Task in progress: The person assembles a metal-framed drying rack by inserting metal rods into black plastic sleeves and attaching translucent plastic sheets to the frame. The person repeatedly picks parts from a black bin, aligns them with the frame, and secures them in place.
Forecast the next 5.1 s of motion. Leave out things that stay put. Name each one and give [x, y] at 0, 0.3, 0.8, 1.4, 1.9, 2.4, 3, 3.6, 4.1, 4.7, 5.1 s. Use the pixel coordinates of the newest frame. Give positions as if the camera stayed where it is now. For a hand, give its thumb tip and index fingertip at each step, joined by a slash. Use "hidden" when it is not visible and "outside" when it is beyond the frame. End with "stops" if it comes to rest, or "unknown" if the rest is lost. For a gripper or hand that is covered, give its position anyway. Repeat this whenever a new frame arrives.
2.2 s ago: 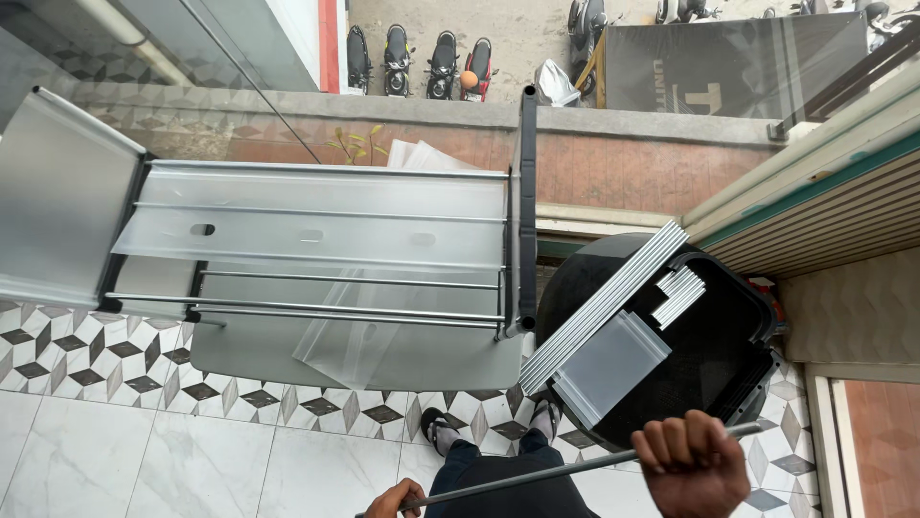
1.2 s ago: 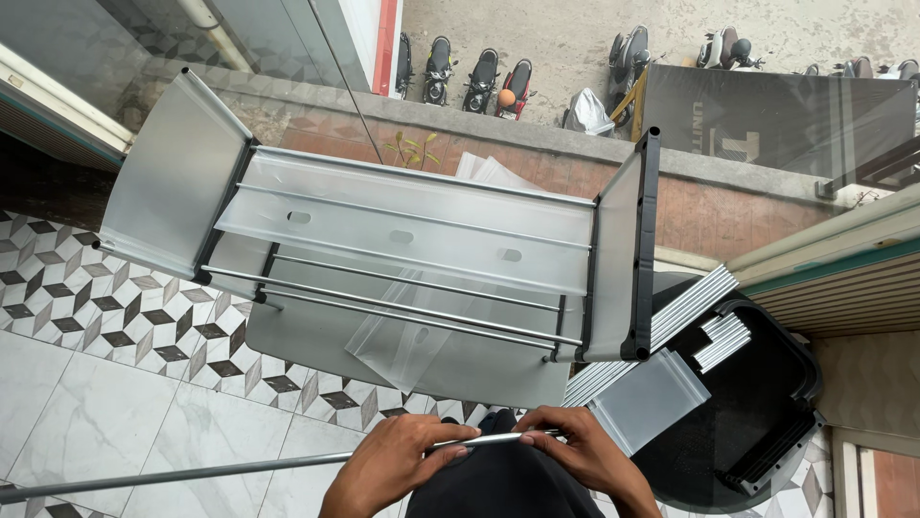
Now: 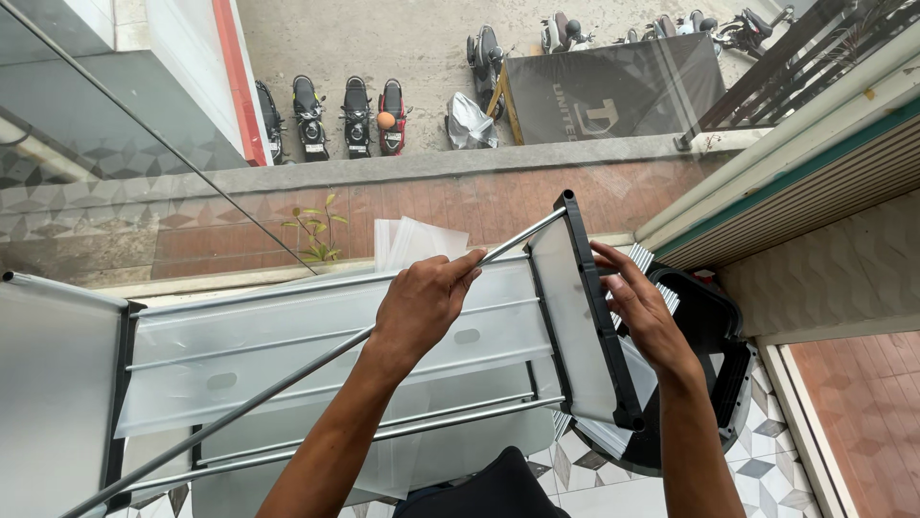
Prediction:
long metal rod: [309, 368] [278, 301] [276, 257] [282, 258] [305, 261] [299, 260] [311, 253] [397, 200] stops
long translucent plastic sheet with three holes: [392, 463] [392, 463] [392, 463] [392, 463] [392, 463] [392, 463] [392, 463] [392, 463] [392, 463] [353, 474] outside
left hand: [478, 274]/[481, 253] [472, 249]/[478, 235] [470, 231]/[480, 225] [470, 231]/[481, 223] [477, 244]/[485, 225] [493, 242]/[488, 240] [483, 235]/[490, 215] [365, 502]/outside [352, 465]/[334, 449] outside/[350, 511] outside
right hand: [610, 280]/[595, 249] [580, 227]/[573, 183] [582, 214]/[563, 189] [578, 220]/[558, 196] [563, 181]/[565, 216] [556, 182]/[569, 217] [556, 176]/[565, 208] [637, 337]/[624, 337] outside outside outside

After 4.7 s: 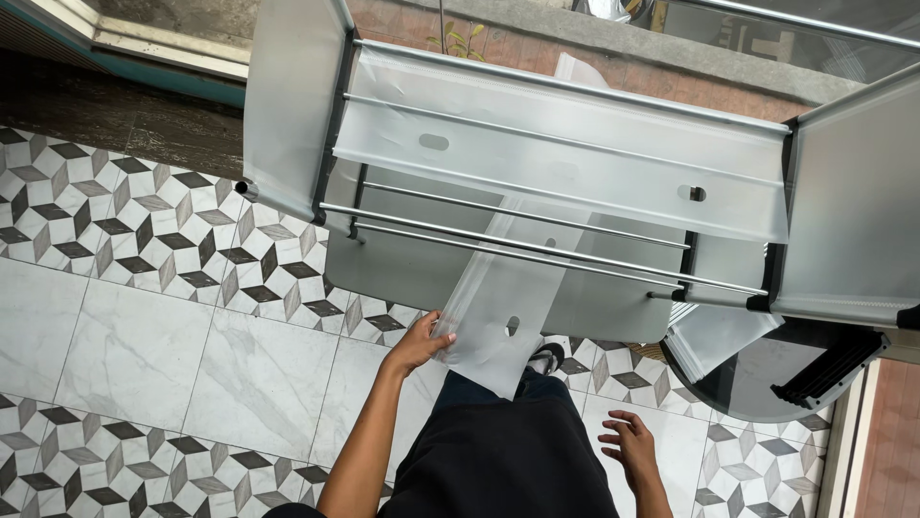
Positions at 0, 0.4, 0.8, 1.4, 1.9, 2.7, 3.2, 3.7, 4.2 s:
long metal rod: [776, 16] [776, 16] [776, 16] [776, 16] [776, 16] [776, 16] [776, 16] outside outside
long translucent plastic sheet with three holes: [517, 273] [485, 348] outside outside [193, 265] outside outside outside outside
left hand: [456, 337]/[455, 322] [410, 384]/[409, 354] outside/[342, 503] outside/[112, 486] [219, 435]/[249, 441] [11, 175]/outside outside outside outside
right hand: [616, 422]/[610, 413] [602, 416]/[596, 407] [592, 417]/[612, 377] [577, 344]/[568, 328] [415, 177]/[400, 165] [402, 28]/[383, 15] [387, 4]/[372, 3] outside outside

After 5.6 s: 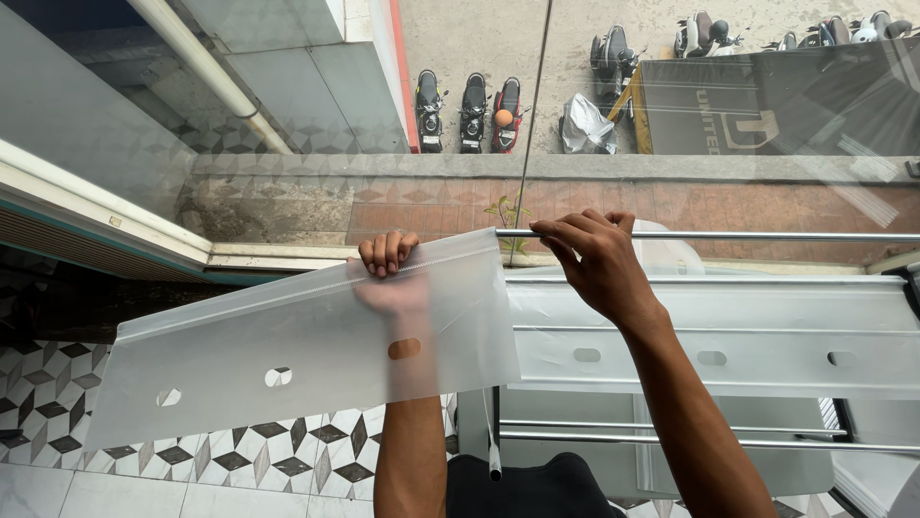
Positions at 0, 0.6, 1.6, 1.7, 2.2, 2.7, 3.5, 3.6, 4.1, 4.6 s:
long metal rod: [726, 236] [735, 244] [751, 249] [749, 247] [760, 244] [777, 241] [795, 240] [801, 235] [789, 232] [791, 235]
long translucent plastic sheet with three holes: [302, 345] [325, 337] [344, 312] [349, 311] [427, 312] [466, 312] [403, 308] [423, 309] [459, 302] [486, 308]
left hand: [355, 253]/[372, 272] [372, 250]/[379, 271] [370, 223]/[375, 248] [364, 225]/[375, 253] [418, 218]/[430, 248] [456, 219]/[473, 240] [330, 207]/[357, 242] [359, 205]/[383, 242] [388, 207]/[394, 244] [361, 215]/[373, 252]
right hand: [542, 242]/[533, 230] [547, 249]/[537, 240] [562, 256]/[558, 234] [570, 257]/[567, 231] [631, 249]/[627, 237] [633, 249]/[631, 240] [721, 242]/[715, 218] [715, 240]/[714, 210] [744, 235]/[748, 220] [818, 236]/[823, 227]

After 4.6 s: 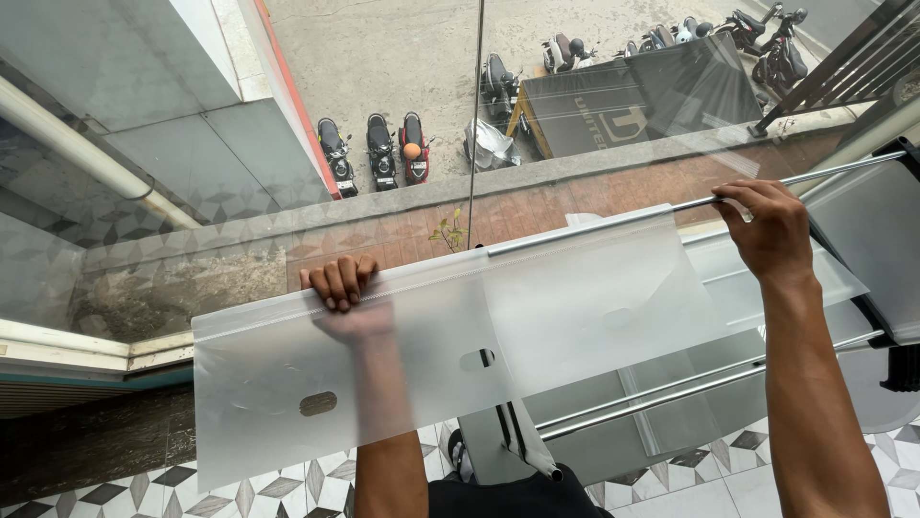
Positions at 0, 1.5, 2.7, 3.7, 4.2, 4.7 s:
long metal rod: [697, 203] [675, 211] [658, 211] [667, 196] [672, 204] [695, 196]
long translucent plastic sheet with three holes: [460, 331] [577, 305] [688, 278] [724, 254] [728, 276] [728, 276]
left hand: [307, 266]/[331, 302] [271, 282]/[290, 300] [405, 263]/[398, 269] [478, 257]/[465, 243] [483, 264]/[469, 250] [495, 250]/[494, 241]
right hand: [716, 200]/[718, 192] [807, 185]/[807, 181] outside outside outside outside

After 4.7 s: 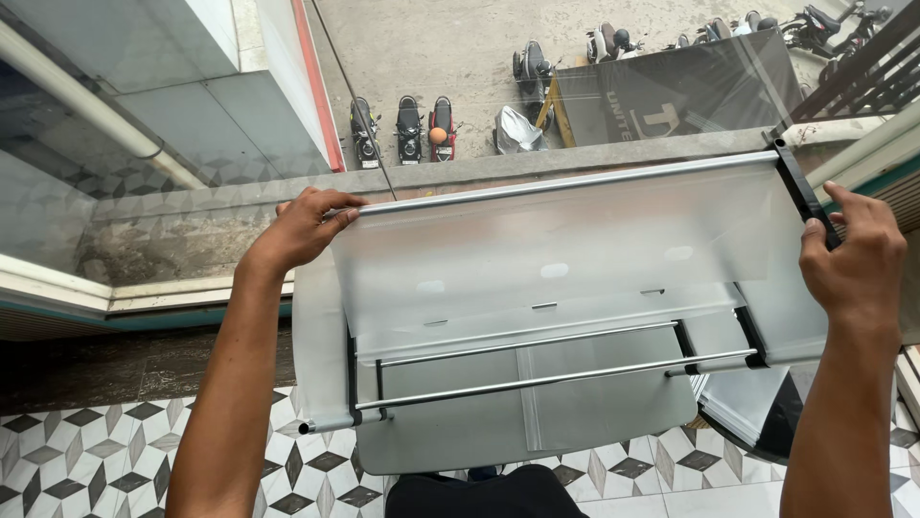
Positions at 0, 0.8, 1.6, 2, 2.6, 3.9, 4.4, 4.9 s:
black plastic connector bracket: hidden hidden [882, 388] [882, 388] [882, 388] [835, 329] [861, 340] outside
left hand: [355, 216]/[363, 209] [304, 447]/[309, 420] outside outside outside outside [824, 510]/[828, 514] outside
right hand: [814, 221]/[829, 193] [560, 333]/[547, 306] outside outside outside [805, 370]/[817, 376] [862, 395]/[869, 391] outside

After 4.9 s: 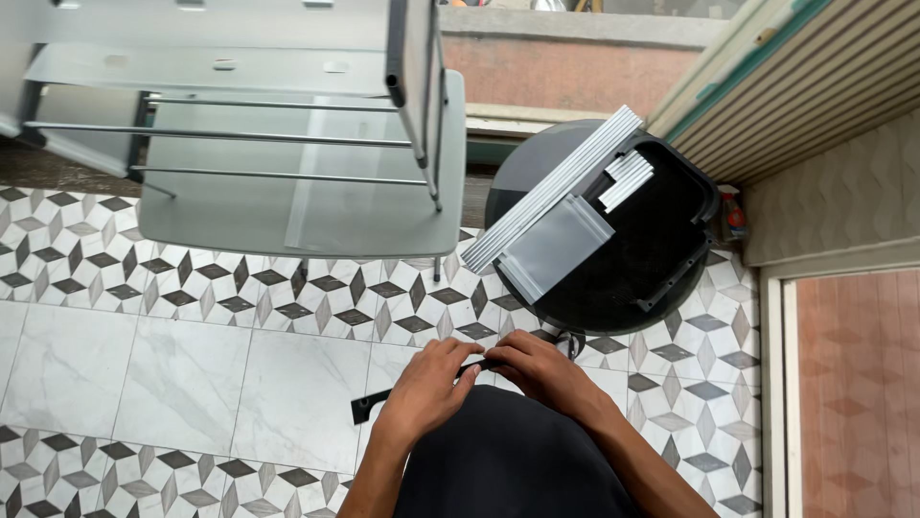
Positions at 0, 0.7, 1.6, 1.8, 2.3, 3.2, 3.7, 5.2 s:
black plastic connector bracket: [431, 381] [251, 427] outside [18, 50] [33, 38] [51, 48] [58, 47] [65, 48]
left hand: [479, 356]/[481, 342] [268, 394]/[271, 372] outside outside outside outside outside outside
right hand: [500, 371]/[490, 352] [350, 361]/[332, 352] [141, 83]/[124, 77] [116, 2]/outside outside outside outside outside

